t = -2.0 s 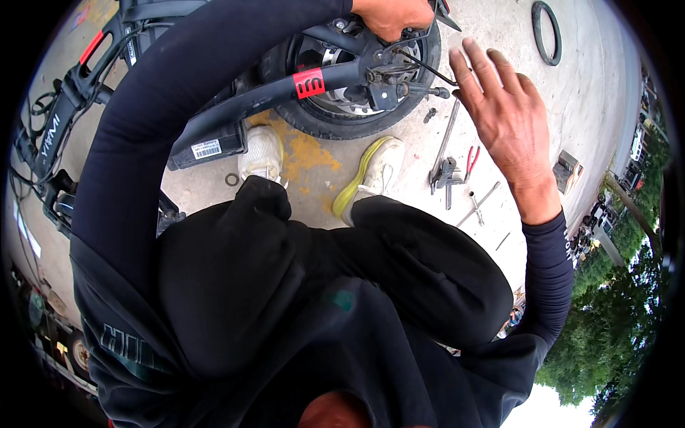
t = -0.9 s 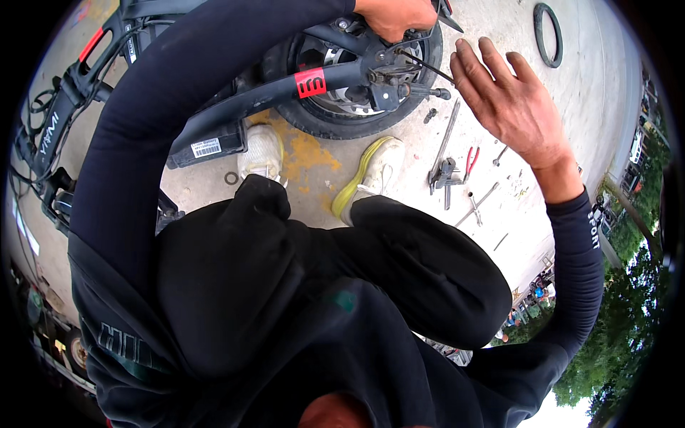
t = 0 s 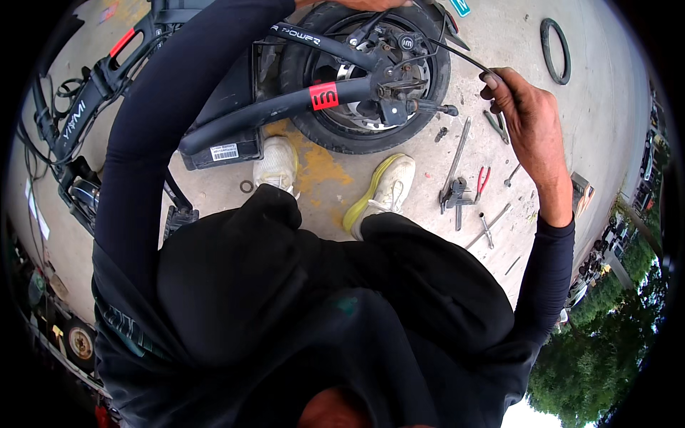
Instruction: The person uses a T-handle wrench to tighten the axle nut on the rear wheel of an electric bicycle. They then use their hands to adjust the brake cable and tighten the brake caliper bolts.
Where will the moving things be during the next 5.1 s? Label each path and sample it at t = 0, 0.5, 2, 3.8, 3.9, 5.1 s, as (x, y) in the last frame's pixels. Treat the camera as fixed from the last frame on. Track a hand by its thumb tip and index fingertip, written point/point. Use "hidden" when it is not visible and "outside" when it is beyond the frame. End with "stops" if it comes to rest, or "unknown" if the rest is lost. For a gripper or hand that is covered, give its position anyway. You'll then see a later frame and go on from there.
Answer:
L-shaped metal hex key: (461, 55) (417, 55) (426, 62) (413, 62) (418, 67) (423, 65)
left hand: (407, 0)/outside (374, 55)/(405, 46) (398, 65)/(396, 58) (396, 66)/(394, 58) (397, 67)/(395, 59) (391, 64)/(398, 56)
right hand: (483, 82)/(485, 83) (440, 67)/(451, 69) (442, 63)/(463, 66) (427, 97)/(446, 88) (427, 98)/(444, 83) (438, 45)/(447, 86)

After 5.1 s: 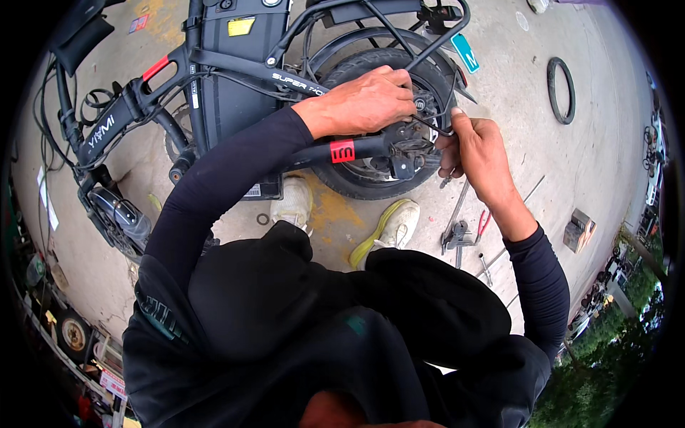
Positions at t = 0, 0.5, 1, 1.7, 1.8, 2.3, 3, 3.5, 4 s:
left hand: (402, 121)/(408, 113) (396, 120)/(404, 111) (399, 120)/(405, 111) (401, 119)/(408, 109) (400, 120)/(407, 110) (398, 117)/(405, 109) (399, 119)/(405, 109) (419, 101)/(423, 96) (346, 67)/(338, 62)
right hand: (445, 110)/(450, 147) (460, 129)/(473, 129) (427, 153)/(439, 139) (431, 129)/(448, 142) (434, 122)/(443, 146) (446, 115)/(443, 97) (425, 135)/(440, 160) (394, 201)/(381, 206) (382, 181)/(369, 189)

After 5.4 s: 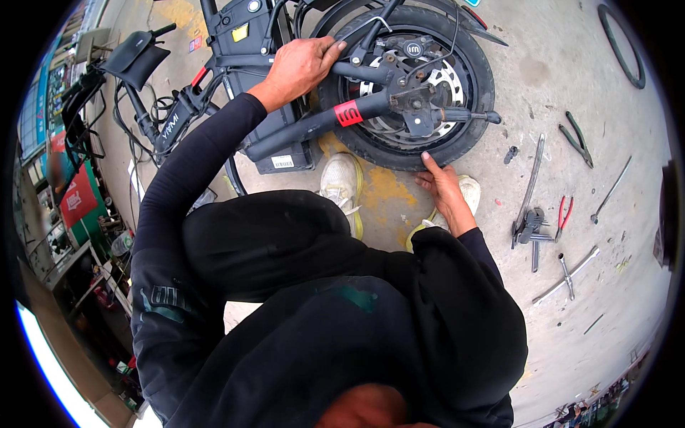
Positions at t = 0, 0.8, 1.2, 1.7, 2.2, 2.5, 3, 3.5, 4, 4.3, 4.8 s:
L-shaped metal hex key: (364, 25) (356, 28) (356, 28) (355, 27) (355, 28) (355, 26) (354, 23) (362, 19) (466, 141) (463, 123) (475, 111)
left hand: (341, 48)/(326, 53) (341, 45)/(329, 48) (345, 45)/(336, 44) (344, 41)/(328, 49) (343, 47)/(326, 54) (346, 46)/(328, 54) (343, 47)/(328, 50) (339, 43)/(327, 47) (451, 154)/(426, 191) (442, 167)/(414, 174) (385, 65)/(401, 38)
right hand: (425, 152)/(424, 155) (444, 144)/(447, 151) (436, 148)/(438, 154) (466, 132)/(463, 142) (441, 148)/(444, 152) (506, 102)/(510, 107) (432, 156)/(428, 166) (496, 111)/(498, 111) (494, 85)/(466, 73) (491, 104)/(459, 102) (474, 118)/(461, 119)

